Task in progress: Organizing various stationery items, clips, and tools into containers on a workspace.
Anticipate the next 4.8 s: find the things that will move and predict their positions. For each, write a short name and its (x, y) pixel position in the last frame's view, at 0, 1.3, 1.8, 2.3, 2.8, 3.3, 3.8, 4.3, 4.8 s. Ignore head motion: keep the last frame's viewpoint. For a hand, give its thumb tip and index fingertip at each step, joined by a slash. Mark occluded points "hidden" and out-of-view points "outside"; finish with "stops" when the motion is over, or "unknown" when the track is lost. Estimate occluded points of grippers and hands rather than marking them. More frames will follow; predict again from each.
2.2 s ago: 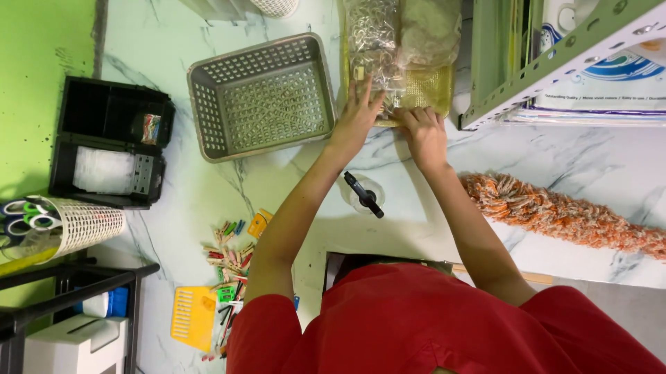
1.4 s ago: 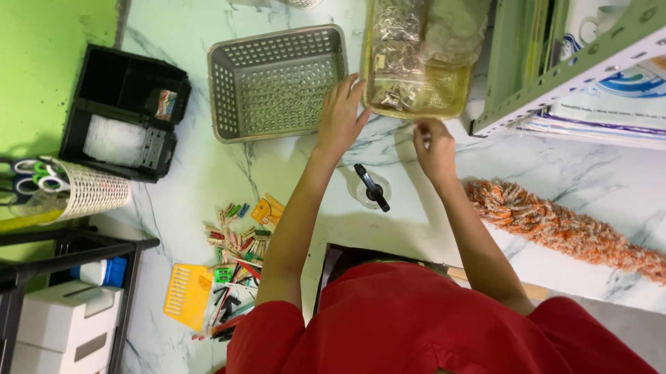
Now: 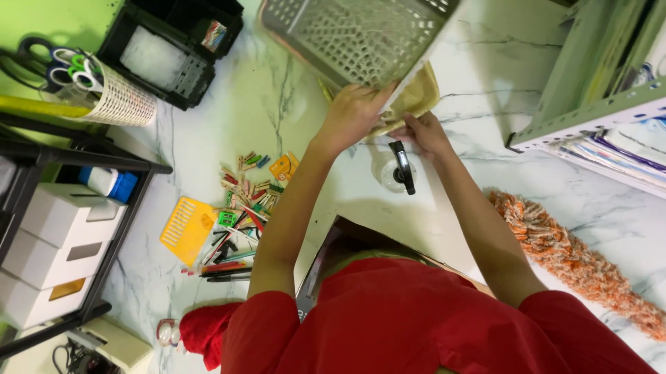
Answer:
gray perforated rectangular basket: (359, 31) (296, 42) (247, 96) (226, 108) stops
yellow tray with bags of metal parts: (406, 96) hidden (297, 31) (304, 20) outside outside outside outside (292, 19)
left hand: (377, 109)/(394, 77) (311, 126)/(321, 107) (291, 167)/(295, 148) (302, 136)/(293, 110) outside outside outside outside (286, 66)/(265, 31)
right hand: (406, 113)/(401, 117) (347, 30)/(350, 36) (330, 42)/(342, 48) (299, 86)/(304, 73) outside outside outside outside (346, 74)/(344, 78)

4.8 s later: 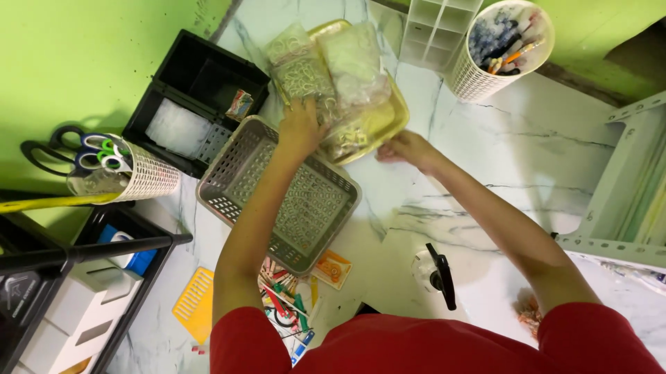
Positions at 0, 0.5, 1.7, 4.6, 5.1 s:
gray perforated rectangular basket: (279, 194) (279, 194) (349, 155) (366, 157) (373, 157)
yellow tray with bags of metal parts: (341, 91) (306, 40) (274, 53) hidden hidden
cream round mesh holder: (502, 50) (502, 50) (448, 72) hidden (225, 189)
bunch of pens and markers: (506, 42) (506, 42) (452, 59) (362, 154) (362, 154)
left hand: (330, 131)/(313, 100) (311, 102)/(296, 55) (391, 128)/(395, 120) unknown
right hand: (388, 139)/(384, 141) (355, 66)/(363, 47) (452, 94)/(464, 67) (338, 223)/(324, 204) (351, 180)/(327, 170)

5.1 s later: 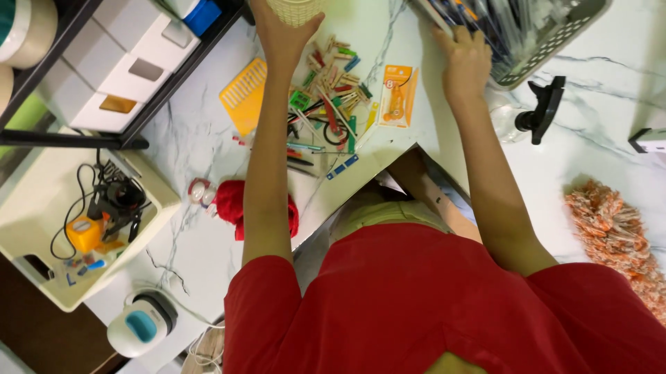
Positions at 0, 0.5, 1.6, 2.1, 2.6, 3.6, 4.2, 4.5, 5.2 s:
gray perforated rectangular basket: (515, 26) (488, 37) stops
cream round mesh holder: (295, 10) hidden (285, 35) stops
red cloth: (250, 210) (250, 210) (271, 196) (286, 193) stops
red-handled pliers: hidden hidden hidden hidden (33, 231) (33, 231) (33, 231) (47, 232) outside
black corded glue gun: (110, 213) (110, 213) (110, 213) (110, 213) (79, 216) (48, 205) (48, 205) (48, 205) (81, 195)
orange box-shaped sharpener: (84, 233) (84, 233) (84, 233) (84, 233) (84, 233) (19, 244) (31, 257) stops
right hand: (458, 53)/(435, 27) (354, 121)/(339, 99) (250, 216)/(219, 212) (140, 200)/(135, 199) (159, 232)/(154, 228) (101, 175)/(78, 172) (124, 189)/(77, 181) (116, 184)/(74, 188) (114, 227)/(57, 204)

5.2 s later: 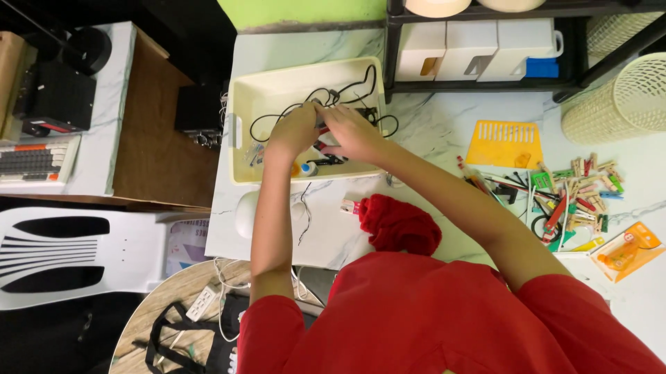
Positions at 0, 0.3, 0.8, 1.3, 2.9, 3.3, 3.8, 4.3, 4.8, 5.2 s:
cream round mesh holder: (619, 102) (619, 102) (619, 102) (619, 102) (619, 102) (619, 102) (619, 102) (619, 102) (655, 50) (661, 55)
red-handled pliers: (323, 133) (330, 137) (550, 60) outside outside outside outside outside (639, 28) (626, 35)
black corded glue gun: (317, 112) (316, 112) (344, 117) (369, 121) stops
left hand: (315, 130)/(310, 122) (328, 133)/(316, 104) (432, 116)/(430, 41) outside outside outside outside (645, 56)/outside (607, 78)/(605, 53) (611, 79)/(612, 57)
right hand: (324, 155)/(314, 109) (320, 151)/(325, 136) (446, 93)/(445, 43) outside unknown

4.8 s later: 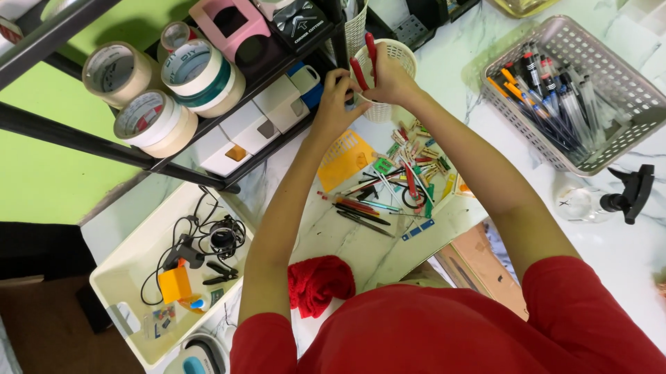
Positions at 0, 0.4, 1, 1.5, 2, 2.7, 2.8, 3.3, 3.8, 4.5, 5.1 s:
cream round mesh holder: (385, 75) (388, 78) (415, 66) (385, 75) (384, 78) (381, 78) (376, 80) (397, 88) (400, 103) stops
red-handled pliers: (365, 64) (368, 68) (393, 48) (373, 60) (403, 68) (387, 74) (377, 84) (362, 74) stops
left hand: (370, 105)/(356, 89) (371, 106)/(361, 91) (357, 111)/(354, 99) (366, 115)/(364, 88) (389, 97)/(381, 53) (400, 107)/(377, 51) (398, 113)/(367, 52) (407, 99)/(382, 59) outside outside outside
right hand: (362, 91)/(373, 52) (365, 94)/(379, 60) (372, 92)/(382, 71) (358, 82)/(370, 29) (391, 93)/(424, 36) (383, 93)/(399, 37) (378, 97)/(389, 43) (399, 70)/(400, 34) (437, 17)/(430, 2) (457, 5)/outside (456, 10)/(452, 0)

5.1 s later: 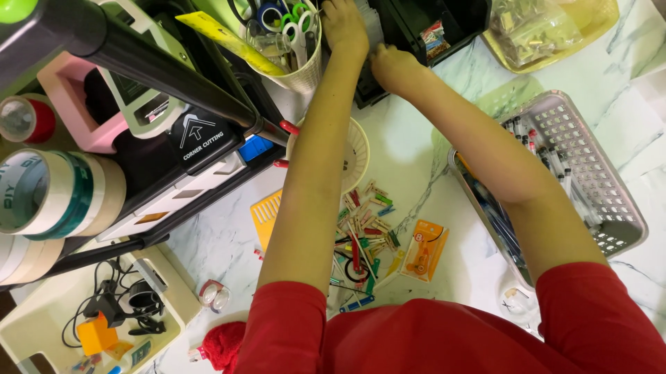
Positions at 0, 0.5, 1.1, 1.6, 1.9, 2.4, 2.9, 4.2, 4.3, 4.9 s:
bundle of translucent white glue sticks: (366, 23) (365, 23) (368, 25) (365, 26) (368, 25) (378, 16) (388, 101) (226, 316) (225, 316) (226, 311)
left hand: (351, 13)/outside (349, 24)/(341, 5) (356, 40)/(351, 14) (351, 38)/(347, 11) (351, 25)/outside (367, 30)/(359, 10) (395, 94)/(365, 63) (246, 321)/(211, 310) (249, 319)/(207, 311) (258, 316)/(202, 316)
right hand: (381, 69)/(376, 59) (382, 71)/(374, 60) (381, 70)/(372, 58) (382, 72)/(370, 58) (382, 71)/(372, 58) (385, 73)/(371, 63) (419, 73)/(423, 57) (241, 335)/(223, 289) (243, 331)/(218, 295) (255, 323)/(224, 293)

